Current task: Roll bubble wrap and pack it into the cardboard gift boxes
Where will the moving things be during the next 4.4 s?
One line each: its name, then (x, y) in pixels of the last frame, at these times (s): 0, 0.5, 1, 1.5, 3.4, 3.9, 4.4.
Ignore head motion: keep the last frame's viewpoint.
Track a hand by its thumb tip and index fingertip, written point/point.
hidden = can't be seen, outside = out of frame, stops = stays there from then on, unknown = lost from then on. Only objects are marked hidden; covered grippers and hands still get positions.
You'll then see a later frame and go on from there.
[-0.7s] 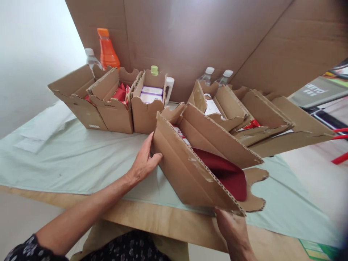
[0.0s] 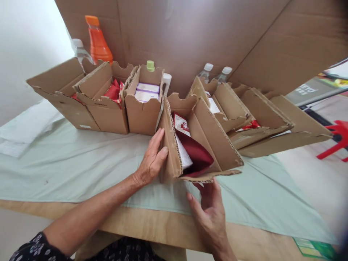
cardboard box with dark red pouch: (193, 144) (182, 124) (182, 111) (182, 91) stops
wide bubble wrap sheet: hidden hidden hidden (22, 133) (22, 133) (29, 122) (91, 177)
left hand: (167, 149)/(166, 130) (160, 140)/(161, 129) (159, 140)/(158, 134) (165, 159)/(169, 146) (107, 166)/(108, 149) (25, 131)/(27, 130) (79, 192)/(86, 191)
right hand: (191, 191)/(206, 173) (184, 168)/(196, 150) (166, 156)/(169, 137) (170, 155)/(165, 151) unknown

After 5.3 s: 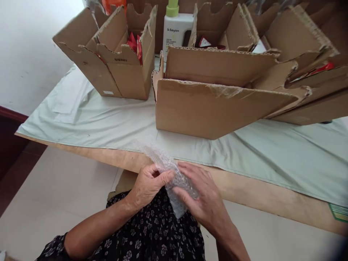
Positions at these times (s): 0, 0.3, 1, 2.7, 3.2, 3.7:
wide bubble wrap sheet: (171, 180) (177, 164) (181, 167) (242, 108) (201, 98) (177, 38)
left hand: (176, 171)/(172, 177) (169, 183)/(175, 193) (146, 188)/(165, 169) (160, 91)/(156, 9) (175, 82)/(171, 89) (145, 99)/(138, 79)
right hand: (180, 188)/(180, 172) (212, 155)/(212, 151) (215, 199)/(204, 184) unknown

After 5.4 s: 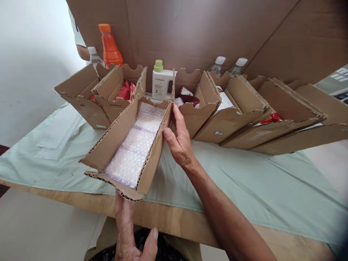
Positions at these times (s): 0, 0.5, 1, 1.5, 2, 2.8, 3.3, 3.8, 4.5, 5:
cardboard box with white and purple packs: (133, 149) (146, 131) (159, 84) stops
cardboard box with red snack bags: (120, 91) (120, 91) (120, 91) (120, 91) (116, 137) (186, 133) (178, 134) stops
clear bubble wrap sheet: (54, 141) (54, 141) (54, 141) (54, 141) (54, 141) (54, 141) (60, 130) (70, 165) (176, 195) (172, 194)
right hand: (165, 130)/(173, 102) (173, 143)/(172, 130) (177, 142)/(177, 136) (133, 124)/(130, 104) (154, 159)/(147, 158) (197, 168)/(201, 157) unknown

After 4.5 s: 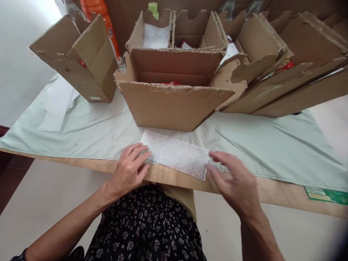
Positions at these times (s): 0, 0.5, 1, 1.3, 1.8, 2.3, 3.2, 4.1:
clear bubble wrap sheet: (175, 154) (171, 154) (173, 165) (171, 162) (168, 164) (172, 159) (173, 159) (159, 153)
left hand: (147, 161)/(152, 154) (153, 154)/(154, 144) (143, 144)/(142, 147) (152, 157)/(152, 138) (153, 190)/(160, 164) (137, 174)/(150, 164) (142, 148)/(142, 151) (150, 178)/(147, 148)
right hand: (206, 161)/(207, 150) (198, 158)/(192, 160) (218, 141)/(216, 137) (195, 164)/(191, 152) (205, 193)/(206, 175) (200, 181)/(191, 177) (203, 162)/(204, 163) (179, 173)/(175, 155)

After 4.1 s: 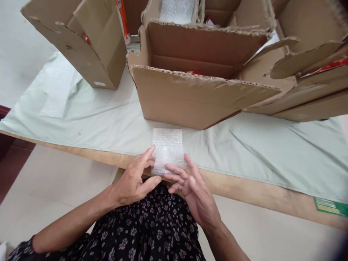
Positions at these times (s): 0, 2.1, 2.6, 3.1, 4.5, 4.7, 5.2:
cardboard box with red snack bags: (198, 80) (198, 80) (192, 80) (197, 76) (121, 98) (138, 101) (143, 91)
clear bubble wrap sheet: (167, 152) hidden (226, 53) (135, 98) stops
left hand: (157, 177)/(156, 146) (167, 139)/(172, 109) (154, 100)/(170, 94) (144, 114)/(124, 73) (104, 135)/(84, 116) (105, 107)/(83, 83) unknown

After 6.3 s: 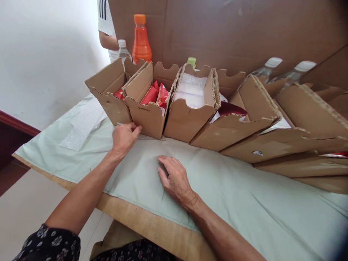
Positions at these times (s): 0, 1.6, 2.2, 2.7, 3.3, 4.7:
cardboard box with red and white packet: (113, 92) (139, 164) (212, 168) stops
long bubble wrap strip: (80, 130) (80, 130) (81, 122) (92, 153) (175, 214) (189, 231)
left hand: (140, 126)/(138, 132) (85, 137)/(106, 131) (84, 139)/(84, 132) (109, 185)/(112, 188) (129, 195)/(137, 180) (134, 197)/(134, 197)
right hand: (161, 168)/(154, 160) (164, 208)/(171, 180) unknown

